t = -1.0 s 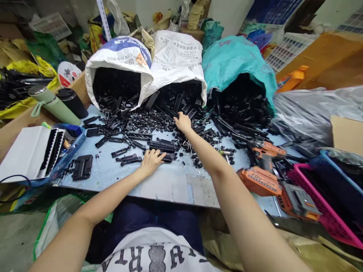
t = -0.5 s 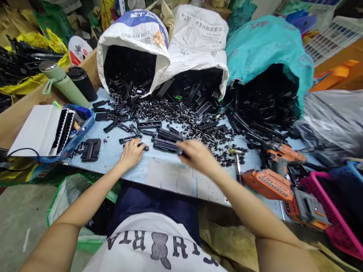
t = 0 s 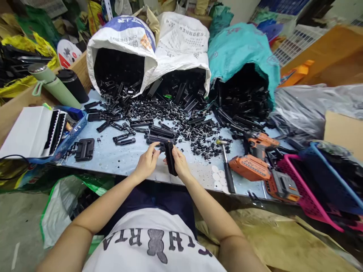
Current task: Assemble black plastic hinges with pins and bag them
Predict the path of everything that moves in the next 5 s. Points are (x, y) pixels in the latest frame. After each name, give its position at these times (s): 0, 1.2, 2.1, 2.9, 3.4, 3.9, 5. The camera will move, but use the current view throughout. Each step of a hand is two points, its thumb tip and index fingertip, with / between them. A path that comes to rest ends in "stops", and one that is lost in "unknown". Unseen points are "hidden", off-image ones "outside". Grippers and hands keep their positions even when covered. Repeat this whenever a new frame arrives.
black plastic hinge channel: (170, 157) (163, 164) (154, 160) (155, 161) (167, 163) stops
short black plastic link: (159, 149) hidden hidden hidden (160, 172) (160, 172) hidden
long black plastic hinge arm: hidden (221, 115) (186, 161) (178, 164) (190, 170) (190, 170) (183, 169)
left hand: (158, 152)/(159, 144) (164, 169)/(176, 167) (174, 158)/(173, 156) (169, 168)/(167, 158) (185, 141)/(185, 143) (147, 160)/(151, 159) (176, 174)/(174, 163)
right hand: (173, 148)/(168, 142) (223, 118)/(226, 117) (180, 176)/(180, 170) (176, 168)/(179, 164) (191, 158)/(190, 154) (188, 149)/(188, 148) (179, 172)/(177, 163)

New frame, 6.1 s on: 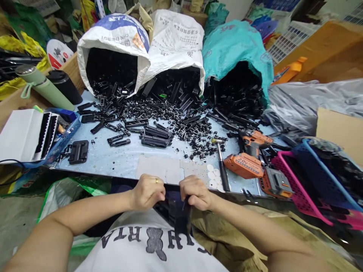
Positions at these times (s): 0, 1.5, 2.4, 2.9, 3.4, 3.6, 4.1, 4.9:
black plastic hinge channel: (172, 212) (153, 146) stops
black plastic hinge channel: hidden (159, 162) (163, 163) (159, 164) (159, 161) (156, 162) (150, 164) (157, 165)
short black plastic link: (120, 143) (143, 153) (156, 152) (151, 166) (147, 177) hidden hidden hidden
long black plastic hinge arm: hidden hidden hidden (192, 119) (194, 119) (194, 127) (172, 172) (179, 171)
left hand: (166, 190)/(163, 190) (145, 155)/(144, 151) (156, 155)/(158, 144) (152, 162)/(156, 150) (151, 160)/(158, 155) (153, 163)/(157, 156) (167, 178)/(163, 163) (184, 152)/(185, 153)
right hand: (188, 203)/(181, 203) (162, 168)/(160, 157) (163, 155)/(159, 142) (183, 131)/(181, 128) (197, 119)/(198, 119) (193, 132)/(192, 132) (173, 175)/(177, 170) (194, 158)/(189, 156)

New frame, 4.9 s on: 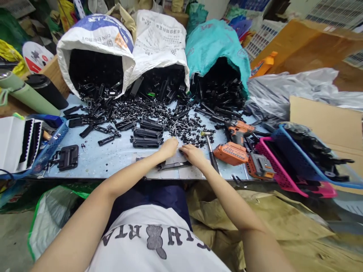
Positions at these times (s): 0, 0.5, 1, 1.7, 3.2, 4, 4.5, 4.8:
black plastic hinge channel: (149, 160) (149, 160) (150, 161) (151, 162) (143, 154) (136, 146) stops
long black plastic hinge arm: (175, 165) (175, 165) (169, 166) (179, 164) (157, 159) hidden hidden hidden
black plastic hinge channel: hidden hidden hidden hidden hidden (182, 120) (165, 155) (167, 160)
short black plastic link: (107, 141) (107, 141) (107, 141) (107, 141) (107, 141) (102, 141) (126, 152) (145, 154)
left hand: (176, 146)/(177, 147) (137, 155)/(135, 154) (139, 156)/(140, 156) (145, 167)/(141, 174) (153, 162)/(155, 153) (102, 146)/(97, 139) (129, 155)/(131, 151) (146, 157)/(149, 152)
right hand: (186, 152)/(181, 150) (169, 155)/(168, 152) (167, 160)/(166, 158) (139, 165)/(134, 157) (160, 126)/(159, 121) (185, 121)/(184, 117) (168, 156)/(163, 157) (169, 158)/(168, 147)

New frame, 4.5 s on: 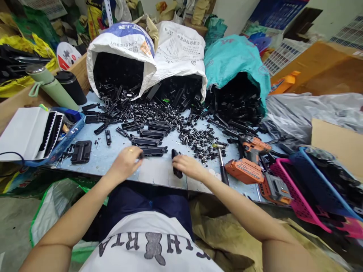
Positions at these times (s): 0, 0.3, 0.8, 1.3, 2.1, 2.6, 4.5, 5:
black plastic hinge channel: (176, 163) (177, 168) (174, 166) (168, 164) (170, 159) (175, 159) (147, 176) (147, 176)
short black plastic link: (140, 156) (156, 159) (165, 156) (165, 157) (162, 162) hidden hidden (143, 180)
left hand: (142, 159)/(143, 155) (156, 163)/(159, 158) (164, 161)/(167, 153) (162, 159)/(166, 150) (164, 166)/(166, 161) (166, 165)/(172, 152) unknown
right hand: (179, 165)/(173, 165) (179, 167)/(179, 156) (170, 160)/(166, 150) (166, 163)/(166, 150) (174, 167)/(173, 150) (174, 168)/(179, 148) unknown

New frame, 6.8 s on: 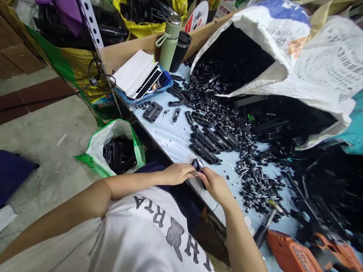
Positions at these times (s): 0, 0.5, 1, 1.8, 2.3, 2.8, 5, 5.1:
small clear glass bottle: (193, 173) (193, 171) (189, 160) (203, 155) hidden hidden (218, 172) (220, 172)
small blue bottle cap: (197, 158) (202, 162) (208, 167) (218, 165) (89, 206) (194, 175) (72, 229) (82, 205)
left hand: (193, 177)/(194, 174) (192, 174)/(193, 171) (194, 165)/(192, 164) (202, 155)/(200, 151) unknown
right hand: (198, 174)/(202, 179) (199, 174)/(202, 178) (215, 170)/(210, 168) (214, 166)/(213, 163) (75, 236)/(79, 220) (194, 177)/(180, 168) (57, 262)/(67, 237) (56, 255)/(73, 224)

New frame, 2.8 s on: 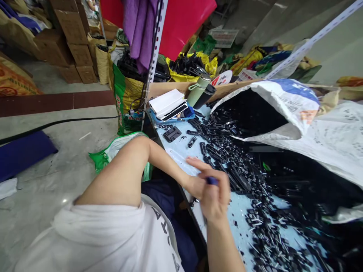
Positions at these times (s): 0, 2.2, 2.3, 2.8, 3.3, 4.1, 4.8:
small clear glass bottle: hidden (227, 208) (229, 209) (226, 196) (209, 190) (208, 199) (209, 200)
small blue bottle cap: (212, 181) (130, 181) (139, 169) (154, 210) (224, 199) (218, 207) (221, 209)
left hand: (210, 178)/(206, 184) (227, 216)/(225, 210) (228, 217)/(226, 211) (229, 205)/(229, 199) (211, 197)/(213, 194) (211, 207)/(208, 207) (213, 209)/(208, 208)
right hand: (212, 181)/(200, 174) (124, 193)/(122, 188) (127, 188)/(125, 182) (154, 223)/(145, 207) (223, 204)/(221, 195) (219, 209)/(214, 204) (223, 213)/(218, 208)

